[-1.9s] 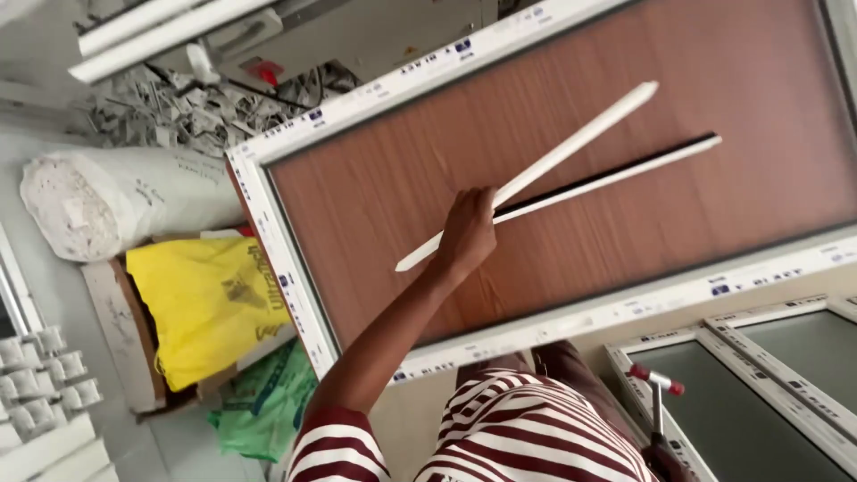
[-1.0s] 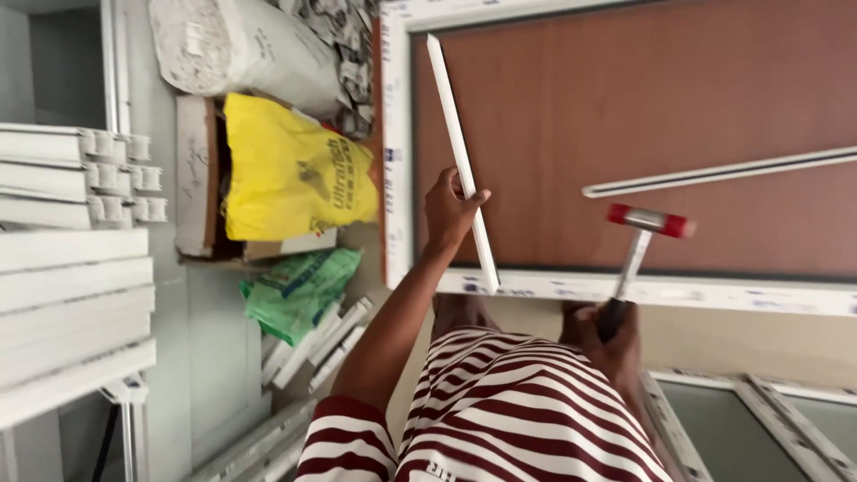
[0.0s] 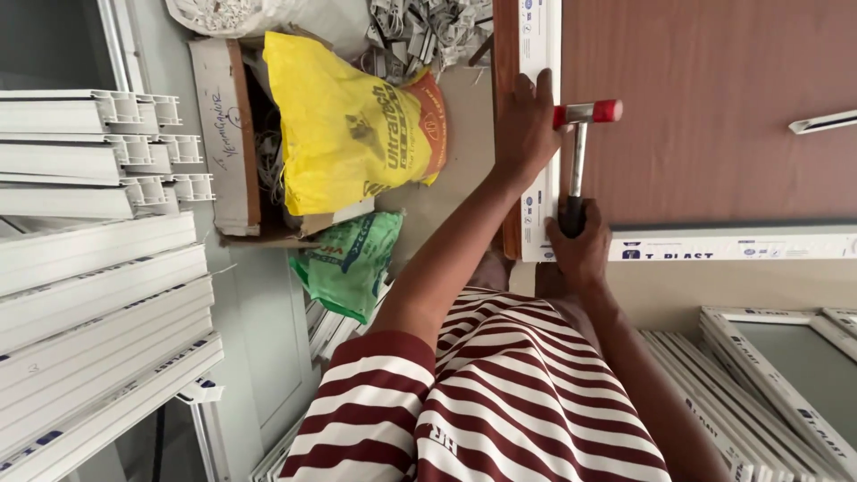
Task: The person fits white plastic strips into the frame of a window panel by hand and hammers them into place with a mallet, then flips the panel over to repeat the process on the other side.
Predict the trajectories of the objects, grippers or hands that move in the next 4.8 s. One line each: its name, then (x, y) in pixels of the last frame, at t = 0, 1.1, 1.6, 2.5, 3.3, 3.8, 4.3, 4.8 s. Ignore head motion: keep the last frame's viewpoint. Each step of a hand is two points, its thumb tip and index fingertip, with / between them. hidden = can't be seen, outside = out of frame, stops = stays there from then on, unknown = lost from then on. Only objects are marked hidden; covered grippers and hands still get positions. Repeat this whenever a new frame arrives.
short white plastic strip: (554, 91) (541, 120) (542, 124) (536, 105) stops
red-tipped mallet with black handle: (578, 161) (579, 265) (603, 256) (588, 228) (596, 124) (565, 47) (564, 8) (735, 202)
left hand: (558, 119)/(544, 73) (557, 175)/(514, 141) (548, 172)/(504, 135) (522, 168)/(498, 104) (505, 139)/(504, 90) (504, 137)/(502, 92) (506, 148)/(499, 95) (508, 156)/(506, 96)
right hand: (549, 219)/(570, 209) (572, 309)/(590, 273) (573, 304)/(592, 275) (573, 272)/(599, 242) (566, 176)/(585, 134) (560, 103)/(573, 53) (570, 31)/outside (696, 214)/(696, 224)

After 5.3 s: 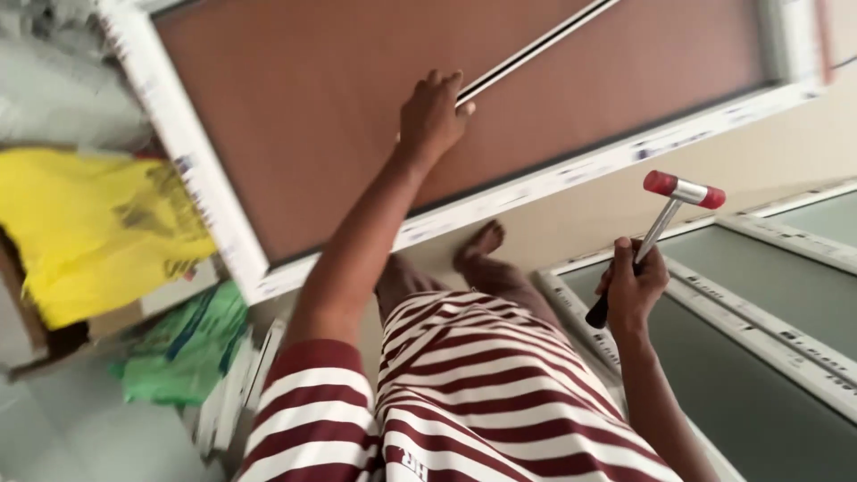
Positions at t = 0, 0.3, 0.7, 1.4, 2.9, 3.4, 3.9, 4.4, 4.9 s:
short white plastic strip: (520, 59) (522, 63) (657, 40) outside outside outside outside outside outside
red-tipped mallet with black handle: (656, 230) (755, 209) outside outside hidden hidden hidden outside outside
left hand: (467, 101)/(455, 74) (494, 87)/(499, 63) (641, 74)/(635, 64) outside outside outside outside (738, 21)/(701, 7) (727, 85)/(668, 41)
right hand: (622, 238)/(620, 248) (710, 217)/(701, 228) (825, 152)/(813, 165) outside unknown

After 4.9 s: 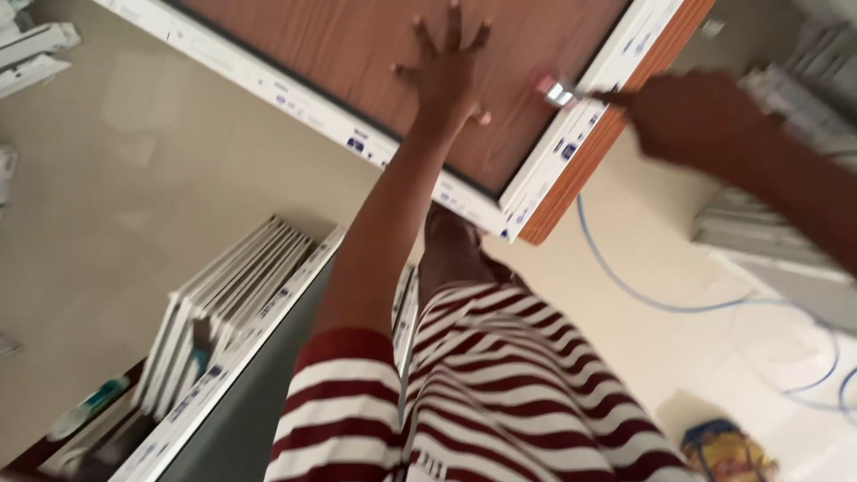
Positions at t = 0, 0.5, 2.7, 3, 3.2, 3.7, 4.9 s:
red-tipped mallet with black handle: (596, 96) (556, 148) (512, 6) stops
left hand: (483, 123)/(487, 19) (481, 114)/(482, 19) outside outside outside outside outside
right hand: (642, 120)/(605, 89) (582, 166)/(548, 131) unknown

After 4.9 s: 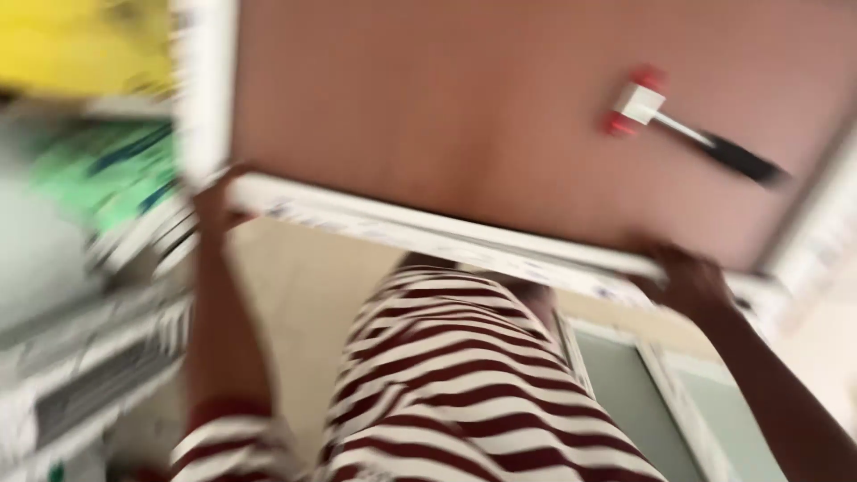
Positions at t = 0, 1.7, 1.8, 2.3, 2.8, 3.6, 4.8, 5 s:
long white plastic strip: (475, 232) (519, 221) (514, 226) (500, 230) (499, 227) (484, 210) (461, 218) (461, 218)
red-tipped mallet with black handle: (690, 131) (675, 134) (683, 158) (838, 322) (749, 309) (643, 231) (477, 208) (461, 173)
left hand: (247, 175)/(203, 174) (525, 272)/(562, 228) (529, 273)/(564, 227) (517, 275)/(548, 239) (521, 270)/(550, 237) (513, 258)/(538, 225) (389, 229)/(380, 193) (380, 241)/(369, 203)
right hand: (618, 278)/(632, 247) (711, 154)/(727, 146) (721, 191)/(731, 184) outside (810, 344)/(807, 320) (660, 281)/(654, 250) (478, 233)/(463, 201) (449, 228)/(432, 198)

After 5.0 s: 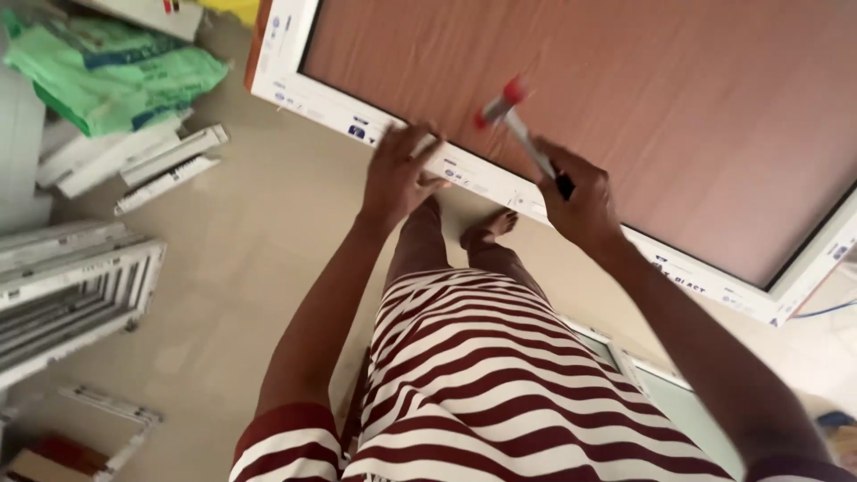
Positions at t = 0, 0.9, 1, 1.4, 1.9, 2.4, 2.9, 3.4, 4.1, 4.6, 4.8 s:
red-tipped mallet with black handle: (530, 145) (394, 70) (379, 55) (352, 37) (429, 94) (411, 103) (337, 64) (324, 66) (610, 177) (787, 329) (804, 335)
left hand: (442, 192)/(446, 149) (389, 148)/(312, 104) (391, 149)/(312, 103) (389, 153)/(311, 105) (382, 141)/(299, 91) (397, 143)/(291, 69) (392, 142)/(315, 78) (388, 140)/(311, 74) (376, 123)/(293, 63) (506, 160)/(489, 95) (586, 202)/(578, 109)
right hand: (533, 189)/(525, 154) (402, 104)/(399, 60) (389, 96)/(385, 50) (364, 81)/(350, 41) (437, 129)/(427, 87) (418, 132)/(417, 93) (367, 92)/(340, 60) (354, 83)/(318, 56) (597, 197)/(612, 169) (774, 336)/(784, 340) (789, 342)/(802, 345)

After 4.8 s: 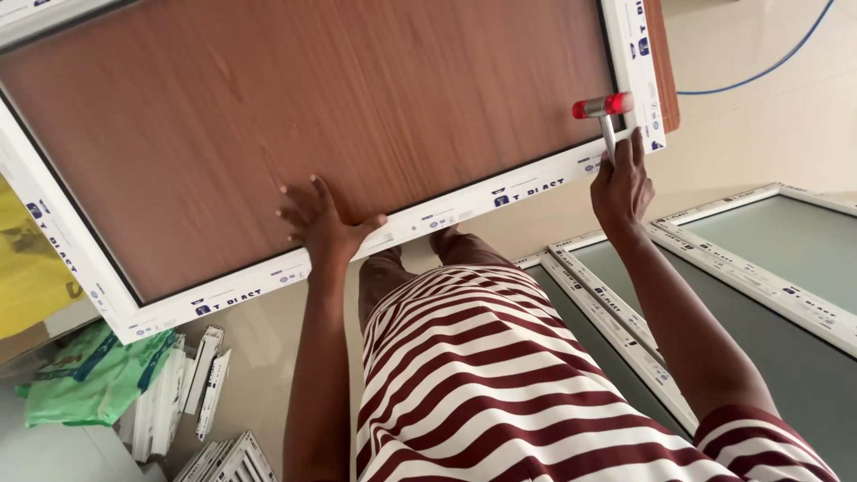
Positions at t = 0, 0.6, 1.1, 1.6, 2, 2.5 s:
red-tipped mallet with black handle: (611, 142) (659, 148) (664, 155) (677, 164) (668, 153) (669, 159)
right hand: (608, 156)/(618, 150) (646, 158)/(655, 151) (670, 179)/(686, 151) (671, 176)/(691, 149) (662, 172)/(676, 142) (664, 175)/(682, 148)

